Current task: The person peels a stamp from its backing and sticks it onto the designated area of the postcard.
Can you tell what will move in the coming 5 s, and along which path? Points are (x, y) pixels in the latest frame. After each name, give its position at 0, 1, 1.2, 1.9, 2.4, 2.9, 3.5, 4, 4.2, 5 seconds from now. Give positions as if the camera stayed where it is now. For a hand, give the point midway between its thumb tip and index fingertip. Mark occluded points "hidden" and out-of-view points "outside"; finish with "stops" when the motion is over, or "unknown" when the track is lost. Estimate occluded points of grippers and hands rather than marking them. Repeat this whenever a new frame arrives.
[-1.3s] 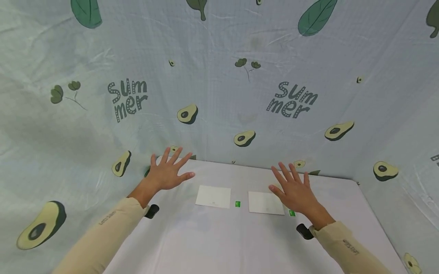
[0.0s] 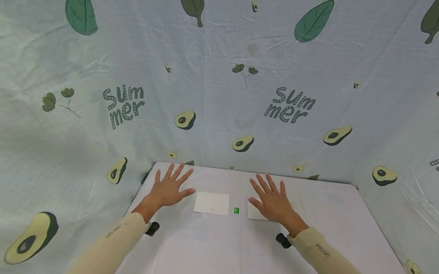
left hand: (190, 179) (190, 187) (190, 188) (191, 195) (193, 201) stops
right hand: (247, 189) (239, 198) (237, 199) (235, 205) (233, 209) (233, 210) (232, 211) (233, 211) (232, 211) (233, 205)

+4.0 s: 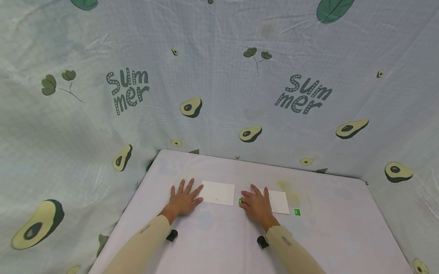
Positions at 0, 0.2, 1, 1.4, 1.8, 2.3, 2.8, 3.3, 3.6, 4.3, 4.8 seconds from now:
small green stamp: (241, 201) (241, 201) (241, 196) (241, 193) (237, 190) (231, 189) (226, 188) (221, 188) (218, 187) (213, 186) (212, 187)
right hand: (238, 203) (237, 203) (238, 197) (238, 192) (235, 190) (229, 188) (223, 188) (219, 186) (216, 186) (210, 185) (209, 184)

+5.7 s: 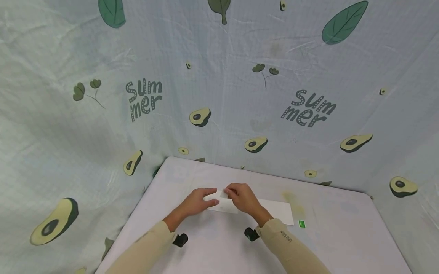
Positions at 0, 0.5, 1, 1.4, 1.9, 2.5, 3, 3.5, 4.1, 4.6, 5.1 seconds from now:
left hand: (215, 195) (220, 193) (223, 193) (223, 192) (224, 192) stops

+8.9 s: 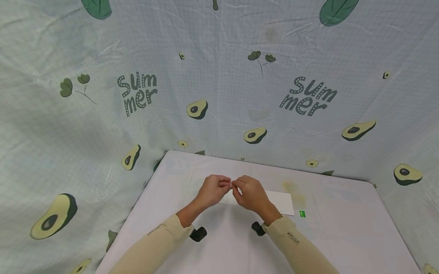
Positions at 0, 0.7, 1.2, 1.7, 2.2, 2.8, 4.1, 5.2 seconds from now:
translucent stamp backing: hidden hidden hidden hidden (238, 178) (241, 176) (253, 172) (251, 195)
right hand: (230, 186) (228, 185) (231, 186) (234, 182) (237, 180) (241, 176) (253, 174) (250, 195)

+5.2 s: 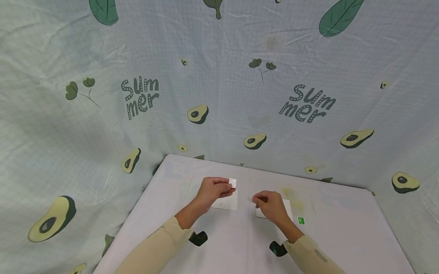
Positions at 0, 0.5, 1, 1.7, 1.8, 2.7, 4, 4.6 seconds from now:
translucent stamp backing: (250, 199) (249, 223) (249, 223) (249, 223) (249, 223) (249, 223) (249, 223) hidden
left hand: (228, 184) (229, 183) (234, 186) (237, 187) (237, 187) (233, 188) (209, 192) (208, 196)
right hand: (250, 200) (249, 210) (242, 195) (240, 191) (240, 191) (241, 184) (237, 181) (237, 183)

